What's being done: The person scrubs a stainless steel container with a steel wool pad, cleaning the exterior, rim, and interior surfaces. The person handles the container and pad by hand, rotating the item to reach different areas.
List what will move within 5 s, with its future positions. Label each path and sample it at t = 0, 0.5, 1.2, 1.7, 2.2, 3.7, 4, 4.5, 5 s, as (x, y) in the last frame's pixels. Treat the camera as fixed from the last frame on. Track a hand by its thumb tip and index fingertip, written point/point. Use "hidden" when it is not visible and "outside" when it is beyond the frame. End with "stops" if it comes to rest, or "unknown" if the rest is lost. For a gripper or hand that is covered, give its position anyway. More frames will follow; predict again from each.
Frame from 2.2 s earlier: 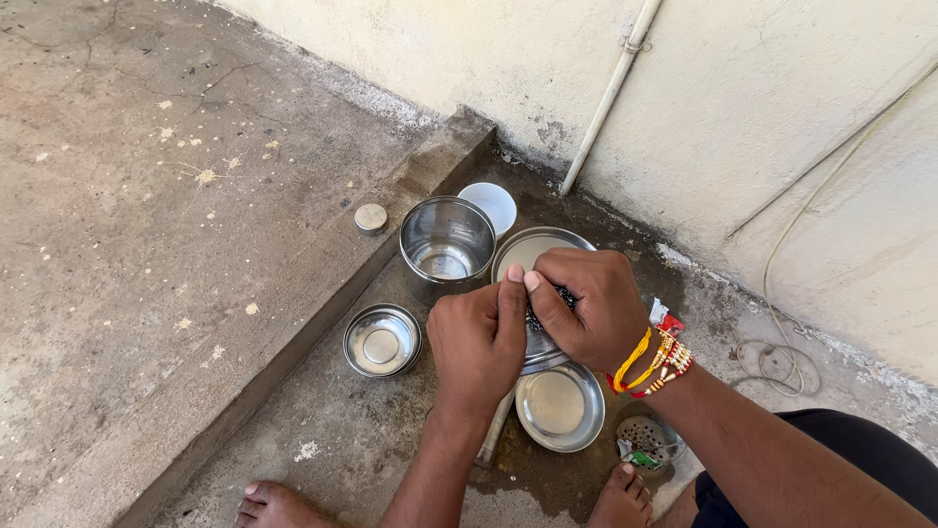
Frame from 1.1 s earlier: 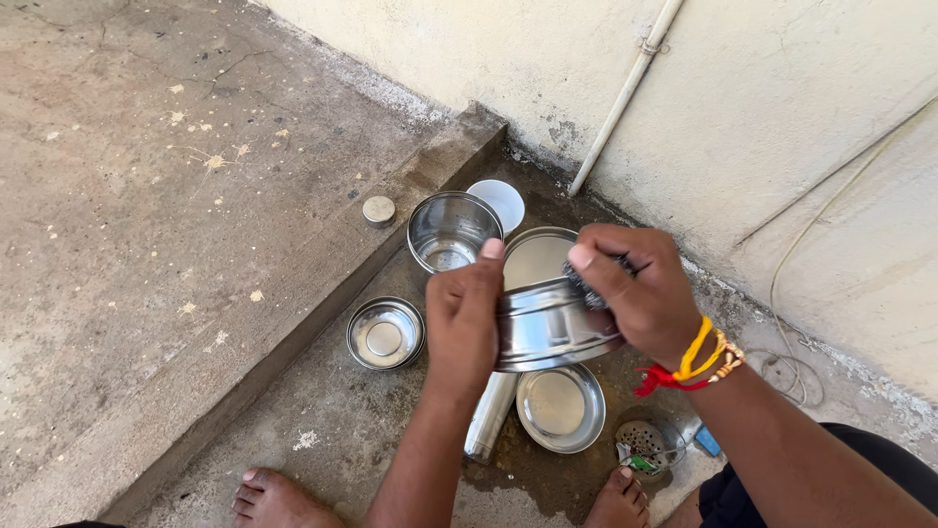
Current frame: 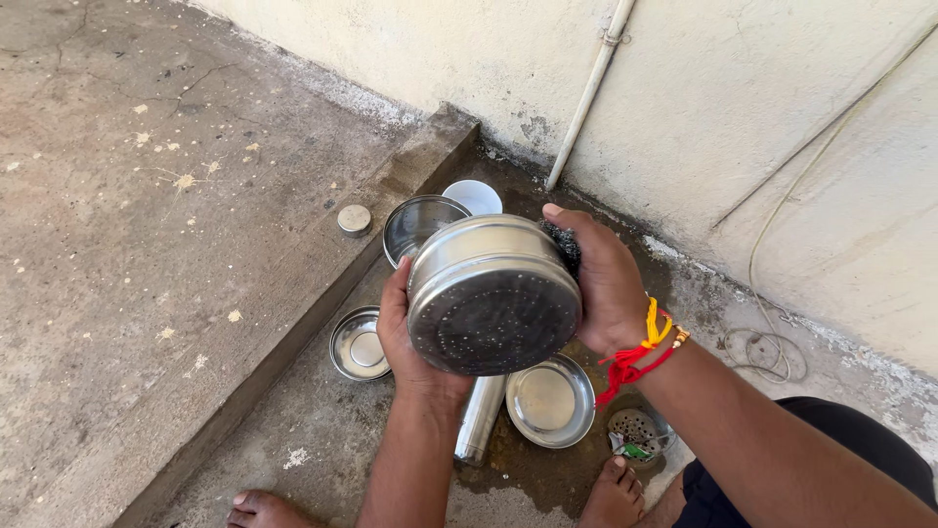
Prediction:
round ribbed stainless steel container: (494, 295) (525, 323) (526, 302) (520, 332) (523, 296) (512, 296) (519, 332) (504, 296) (510, 302)
dark steel wool pad: (561, 243) (569, 263) (564, 238) (555, 274) (574, 235) (564, 231) (541, 285) (549, 235) (545, 238)
left hand: (403, 261)/(444, 247) (446, 255)/(460, 309) (433, 253)/(450, 289) (473, 254)/(476, 321) (420, 249)/(448, 259) (402, 270)/(451, 258) (461, 257)/(478, 323) (410, 259)/(445, 253) (423, 257)/(447, 277)
right hand: (565, 210)/(551, 234) (541, 245)/(552, 272) (558, 203)/(567, 247) (522, 254)/(536, 274) (575, 200)/(562, 229) (569, 200)/(555, 236) (509, 269)/(536, 287) (546, 204)/(540, 239) (538, 208)/(545, 248)

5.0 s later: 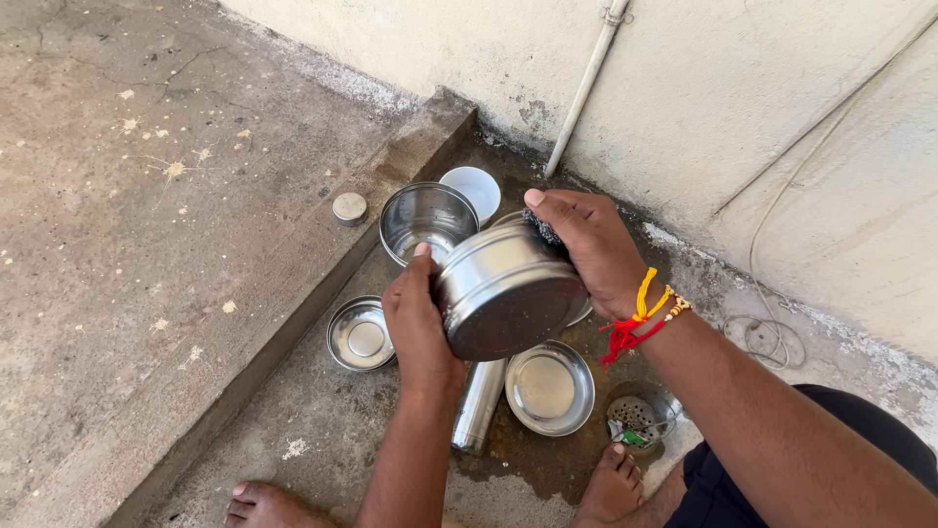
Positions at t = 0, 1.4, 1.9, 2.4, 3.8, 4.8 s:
round ribbed stainless steel container: (509, 292) (542, 279) (545, 270) (533, 302) (521, 287) (490, 283)
dark steel wool pad: (542, 226) (581, 221) (579, 215) (559, 243) (571, 217) (534, 208)
left hand: (419, 247)/(444, 267) (283, 388)/(259, 393) (276, 340)/(228, 332) (501, 269)/(499, 275) (426, 259)/(462, 277) (393, 267)/(438, 261)
right hand: (535, 194)/(543, 236) (541, 207)/(563, 225) (539, 204)/(566, 227) (520, 227)/(538, 241) (574, 198)/(549, 212) (546, 207)/(528, 215)

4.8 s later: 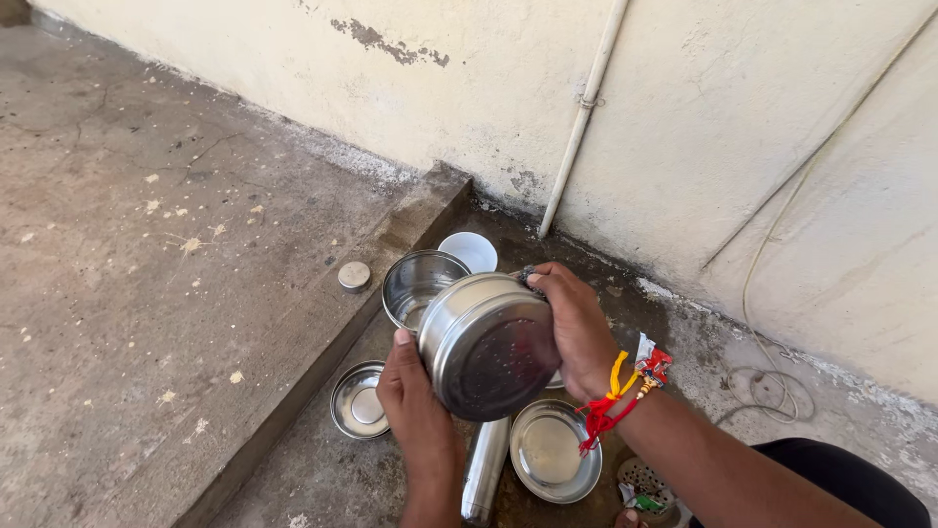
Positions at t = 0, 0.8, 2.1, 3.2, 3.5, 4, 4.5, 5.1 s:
round ribbed stainless steel container: (490, 348) (501, 375) (501, 398) (505, 369) (513, 395) (486, 364) (525, 365) (484, 363)
dark steel wool pad: (531, 279) (542, 305) (525, 371) (549, 306) (527, 368) (541, 302) (529, 303) (519, 286)
left hand: (401, 332)/(442, 327) (403, 355)/(442, 379) (454, 343)/(484, 393) (403, 342)/(439, 372) (468, 339)/(487, 402) (410, 364)/(453, 329) (493, 331)/(487, 353) (388, 336)/(436, 331)
right hand: (541, 278)/(525, 285) (544, 281)/(509, 296) (495, 361)/(515, 362) (547, 275)/(542, 317) (506, 350)/(522, 363) (542, 278)/(519, 301) (521, 276)/(526, 309) (511, 284)/(495, 281)

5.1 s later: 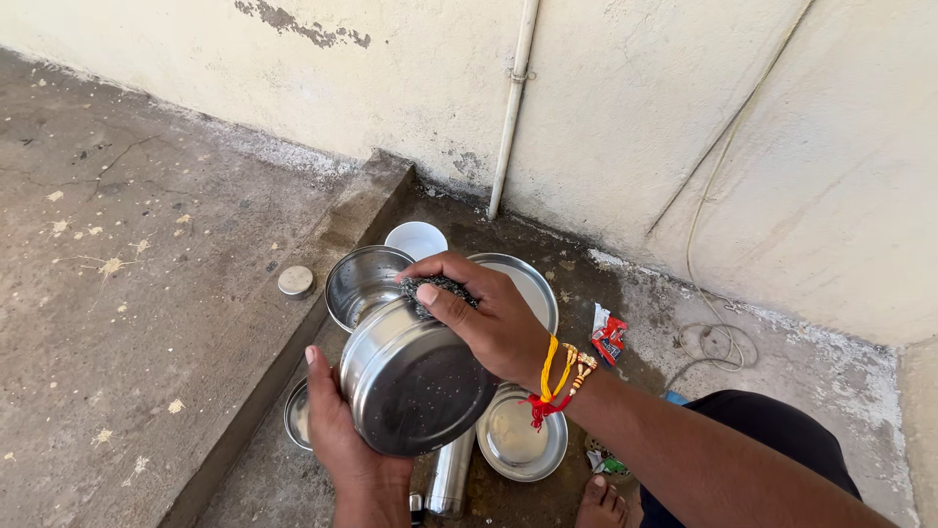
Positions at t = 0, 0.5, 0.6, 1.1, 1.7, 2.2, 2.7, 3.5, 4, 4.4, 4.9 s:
round ribbed stainless steel container: (416, 377) (452, 382) (456, 395) (429, 384) (419, 377) (417, 398) (439, 339) (436, 336) (440, 345) (436, 342) (442, 335)
dark steel wool pad: (437, 293) (448, 305) (445, 323) (434, 302) (450, 291) (413, 345) (485, 273) (448, 296) (442, 356) (432, 372) (434, 368)
left hand: (310, 364)/(365, 348) (389, 338)/(403, 369) (387, 343)/(418, 364) (348, 377)/(387, 372) (328, 376)/(380, 362) (366, 361)/(408, 403) (342, 364)/(374, 347) (361, 359)/(420, 320) (370, 365)/(428, 326) (364, 364)/(422, 325) (376, 367)/(433, 329)
right hand: (424, 294)/(412, 290) (419, 304)/(419, 298) (421, 319)/(418, 310) (442, 291)/(417, 296) (471, 295)/(441, 269) (408, 364)/(397, 338) (490, 261)/(465, 281) (434, 298)/(446, 282) (453, 373)/(447, 339) (462, 384)/(438, 371) (454, 379)/(448, 372)

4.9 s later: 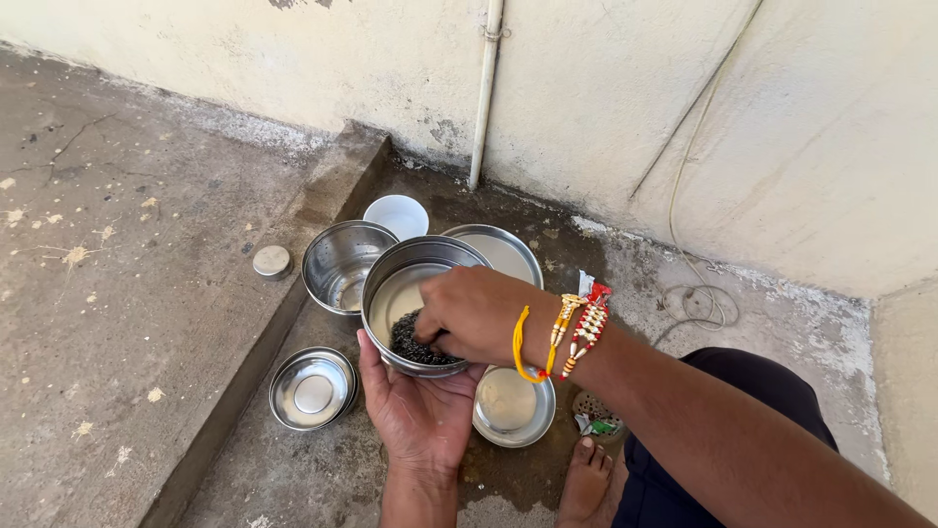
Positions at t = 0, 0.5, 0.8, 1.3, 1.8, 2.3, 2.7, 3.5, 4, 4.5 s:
round ribbed stainless steel container: (427, 305) (428, 299) (440, 297) (441, 316) (424, 319) (415, 320) (413, 324) (413, 322) (404, 322) (400, 322)
dark steel wool pad: (419, 339) (411, 328) (429, 284) (449, 301) (435, 313) (432, 322) (395, 317) (410, 350) (414, 308) (414, 309)
left hand: (359, 340)/(417, 299) (354, 334)/(410, 295) (393, 332)/(426, 299) (432, 334)/(381, 285) (388, 328)/(364, 294) (375, 333)/(348, 301) (362, 332)/(352, 305) (365, 329)/(349, 299) (355, 338)/(336, 298) (362, 338)/(332, 297)
right hand: (441, 348)/(434, 342) (434, 351)/(416, 330) (441, 305)/(433, 277) (461, 318)/(476, 293) (454, 328)/(462, 311) (447, 333)/(456, 314) (411, 314)/(409, 303) (426, 366)/(425, 339) (445, 315)/(439, 300) (438, 320)/(444, 297)

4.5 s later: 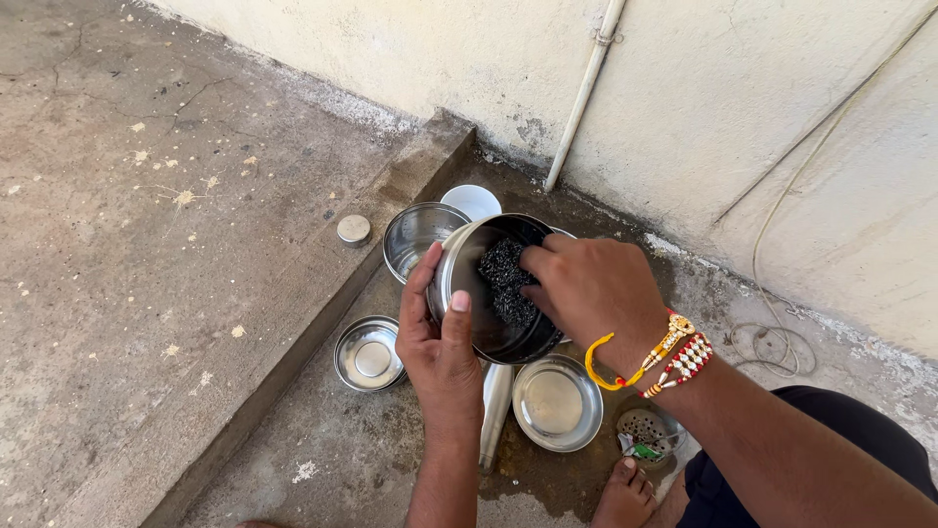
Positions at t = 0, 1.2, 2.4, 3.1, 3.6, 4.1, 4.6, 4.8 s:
round ribbed stainless steel container: (498, 289) (524, 297) (510, 291) (528, 303) (531, 298) (525, 298) (529, 297) (536, 302)
dark steel wool pad: (507, 282) (509, 274) (494, 310) (500, 296) (498, 298) (498, 303) (499, 296) (516, 293)
left hand: (464, 295)/(437, 255) (494, 297)/(469, 259) (471, 289)/(454, 263) (477, 289)/(472, 258) (479, 293)/(468, 265) (474, 294)/(466, 267) (479, 295)/(468, 267) (491, 293)/(475, 268)
right hand: (529, 296)/(539, 275) (538, 283)/(550, 276) (497, 329)/(488, 306) (502, 322)/(497, 299) (503, 321)/(507, 314) (502, 334)/(498, 322) (503, 316)/(515, 309) (531, 283)/(542, 276)

